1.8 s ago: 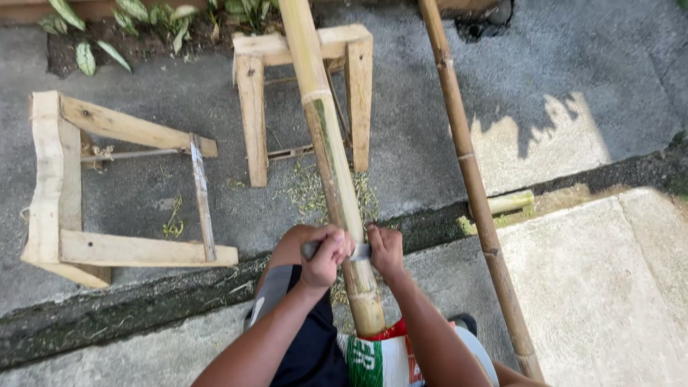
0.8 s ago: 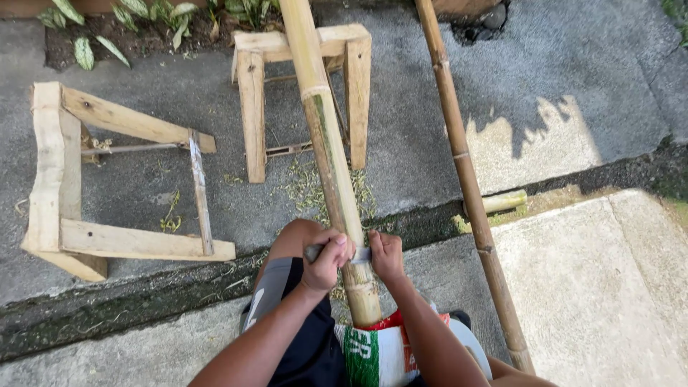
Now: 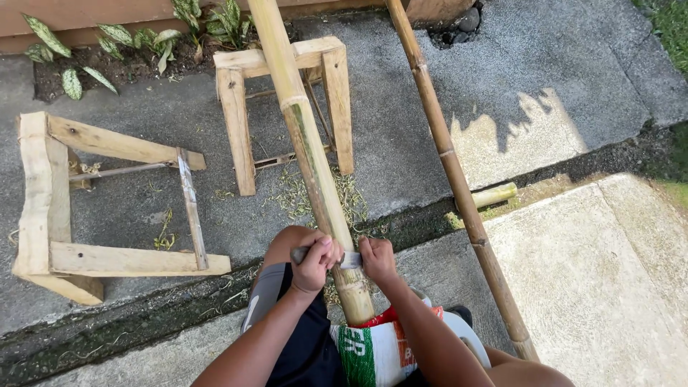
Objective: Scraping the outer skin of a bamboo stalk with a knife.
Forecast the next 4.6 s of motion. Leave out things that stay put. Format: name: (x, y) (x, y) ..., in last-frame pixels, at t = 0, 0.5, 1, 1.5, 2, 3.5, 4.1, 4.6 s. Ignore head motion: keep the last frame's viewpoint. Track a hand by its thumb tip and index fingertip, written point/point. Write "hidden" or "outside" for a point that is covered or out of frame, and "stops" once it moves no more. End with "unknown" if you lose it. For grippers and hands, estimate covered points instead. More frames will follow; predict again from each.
knife with dark handle: (338, 259) (339, 256) (331, 241) (318, 190) (318, 204) (330, 216) (332, 224) (330, 234)
left hand: (326, 236)/(321, 256) (329, 240)/(323, 261) (317, 220)/(314, 240) (283, 156)/(296, 166) (304, 180)/(302, 200) (320, 193)/(316, 211) (325, 202)/(321, 221) (320, 213)/(314, 231)
right hand: (361, 237)/(365, 258) (363, 232)/(366, 254) (360, 223)/(366, 241) (348, 175)/(353, 195) (352, 178)/(353, 198) (357, 193)/(362, 214) (358, 201)/(361, 221) (357, 208)/(360, 227)

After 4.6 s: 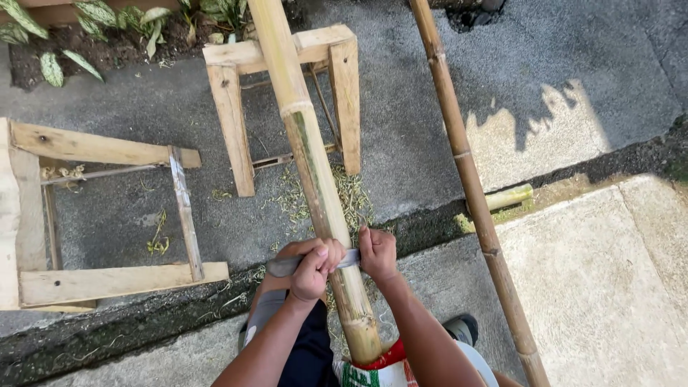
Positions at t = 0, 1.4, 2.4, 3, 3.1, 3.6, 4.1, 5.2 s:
knife with dark handle: (332, 260) (330, 258) (335, 268) (339, 266) (337, 286) (336, 277) (337, 288) (340, 271)
left hand: (321, 246)/(315, 265) (323, 243)/(319, 264) (328, 255)/(321, 274) (331, 255)/(324, 275) (325, 275)/(317, 294) (327, 266)/(320, 284) (327, 275)/(322, 293) (329, 269)/(322, 285)
right hand: (363, 225)/(366, 245) (361, 226)/(362, 246) (363, 236)/(364, 256) (367, 236)/(370, 257) (368, 253)/(369, 269) (366, 250)/(367, 270) (368, 262)/(370, 276) (372, 253)/(373, 270)

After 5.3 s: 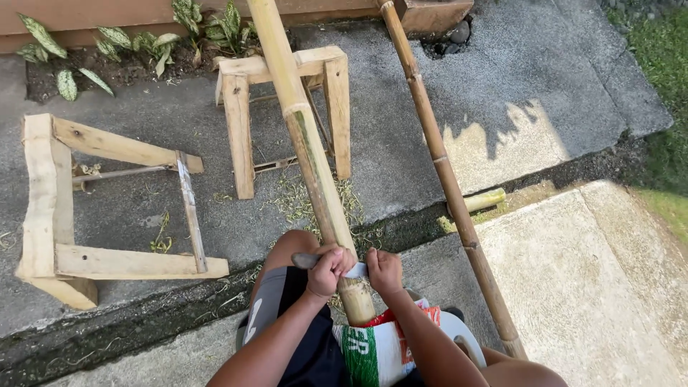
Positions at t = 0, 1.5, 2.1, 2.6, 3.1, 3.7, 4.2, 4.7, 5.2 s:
knife with dark handle: (345, 267) (335, 216) (338, 216) (340, 211) (340, 223) (342, 237) (342, 229) (341, 241) (340, 241)
left hand: (337, 249)/(330, 266) (328, 186)/(323, 203) (332, 191)/(326, 209) (337, 196)/(330, 214) (335, 202)/(328, 220) (335, 208)/(328, 224) (337, 212)/(330, 231) (332, 222)/(327, 240) (333, 231)/(326, 248)
right hand: (371, 247)/(374, 264) (361, 193)/(362, 208) (362, 195)/(364, 213) (365, 200)/(366, 217) (364, 206)/(365, 223) (366, 209)/(367, 223) (368, 213)/(369, 230) (365, 223)/(367, 239) (365, 230)/(367, 244)

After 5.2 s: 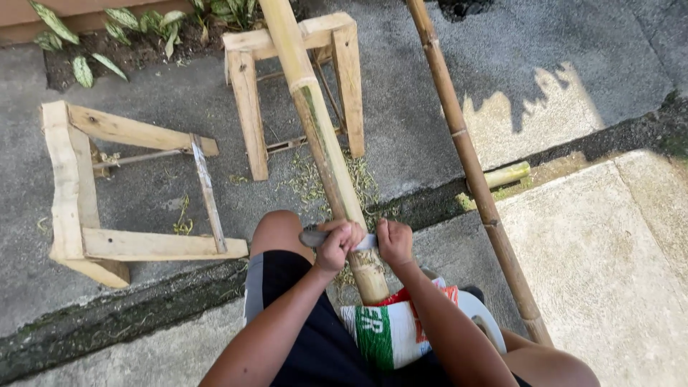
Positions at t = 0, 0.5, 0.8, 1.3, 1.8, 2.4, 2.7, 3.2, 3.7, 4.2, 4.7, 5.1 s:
knife with dark handle: (355, 241) (355, 254) (354, 261) (347, 248) (348, 260) (419, 323) (430, 317) (414, 305) (403, 256) (387, 269) (386, 287) (386, 285)
pale green scraped bamboo pole: (319, 138) (319, 138) (319, 138) (319, 138) (319, 138) (319, 138) (319, 138) (319, 138) (322, 152) (318, 150) (342, 156) (337, 150)
left hand: (346, 234)/(339, 252) (346, 237)/(341, 256) (340, 240)/(336, 258) (332, 234)/(328, 252) (343, 241)/(338, 259) (440, 356)/(437, 342) (430, 378)/(439, 337) (393, 372)/(425, 366) (362, 267)/(335, 250) (334, 262)/(330, 263) (375, 260)/(355, 238) (374, 253)/(355, 230)
right hand: (382, 227)/(383, 241) (379, 232)/(382, 248) (377, 234)/(380, 249) (375, 229)/(378, 246) (372, 241)/(374, 256) (440, 301)/(406, 312) (431, 303)/(408, 317) (411, 312)/(408, 324) (400, 277)/(406, 290) (394, 278)/(403, 298) (376, 295)/(399, 298) (372, 294)/(396, 294)

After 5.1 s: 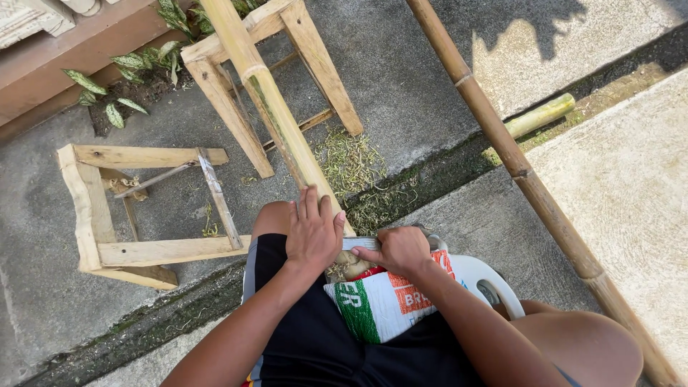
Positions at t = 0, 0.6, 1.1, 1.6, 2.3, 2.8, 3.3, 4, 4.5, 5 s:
knife with dark handle: (372, 244) (369, 239) (370, 234) (367, 223) (377, 232) (374, 229) (378, 228) (373, 216) (372, 212) hidden
pale green scraped bamboo pole: (282, 124) (278, 117) (277, 109) (273, 109) (283, 103) (281, 98) (279, 82) (292, 93) (294, 97) (303, 104)
left hand: (342, 213)/(324, 195) (340, 205)/(324, 196) (342, 203)/(324, 192) (343, 192)/(330, 197) (345, 197)/(309, 181) (345, 194)/(309, 181) (349, 195)/(318, 189) (345, 182)/(307, 165) (344, 175)/(307, 159) (314, 155)/(279, 138)
right hand: (353, 253)/(388, 252) (350, 246)/(384, 244) (352, 244)/(386, 242) (347, 234)/(382, 233) (360, 243)/(392, 239) (356, 239)/(388, 237) (361, 235)/(394, 236) (354, 228)/(390, 231) (354, 224)/(390, 232) (378, 196)/(391, 221)

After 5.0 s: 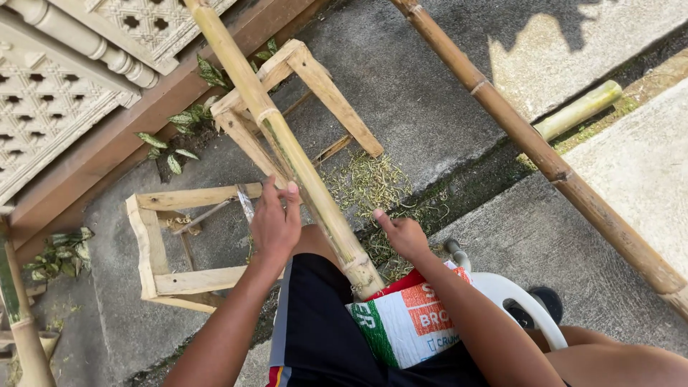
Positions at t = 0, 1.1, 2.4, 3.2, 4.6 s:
pale green scraped bamboo pole: (283, 142) (269, 148) (276, 153) stops
left hand: (294, 187)/(269, 173) (305, 201)/(318, 215) (320, 196)/(312, 210) (321, 196)/(313, 211) (315, 194)/(318, 210)
right hand: (375, 216)/(394, 240) (427, 247)/(437, 266) stops

